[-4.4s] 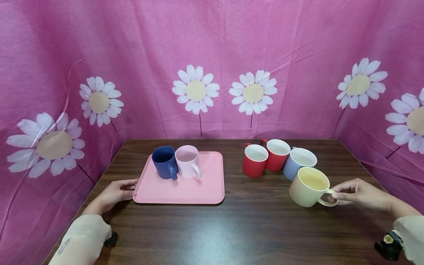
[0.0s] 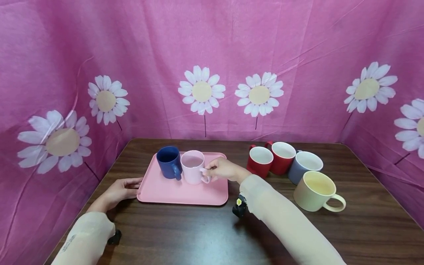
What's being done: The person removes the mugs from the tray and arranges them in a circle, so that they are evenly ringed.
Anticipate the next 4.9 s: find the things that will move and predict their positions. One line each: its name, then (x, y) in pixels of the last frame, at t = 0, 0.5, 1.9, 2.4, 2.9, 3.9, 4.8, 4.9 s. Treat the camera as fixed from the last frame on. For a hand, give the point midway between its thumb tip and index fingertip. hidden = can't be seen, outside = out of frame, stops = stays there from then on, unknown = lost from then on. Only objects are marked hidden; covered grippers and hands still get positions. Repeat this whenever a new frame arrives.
light pink mug: (193, 167) (202, 170) (264, 193) (279, 200) (290, 203) stops
right hand: (206, 176) (219, 179) (289, 208) (307, 218) (318, 222) (324, 219) (297, 182) (287, 180)

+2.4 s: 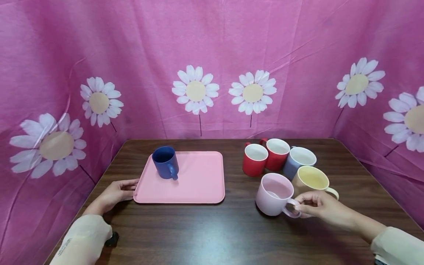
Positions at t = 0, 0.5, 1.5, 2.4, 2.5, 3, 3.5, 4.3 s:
light pink mug: (274, 195) (285, 198) stops
right hand: (302, 212) (312, 215) (318, 212) (291, 177) (282, 175) (241, 178) (213, 178) (187, 170)

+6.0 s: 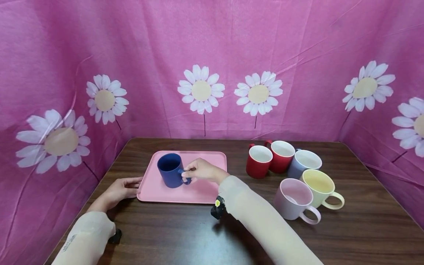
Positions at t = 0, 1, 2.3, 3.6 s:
dark blue mug: (171, 170) (194, 184) (246, 186) hidden
right hand: (185, 178) (213, 194) (258, 205) unknown

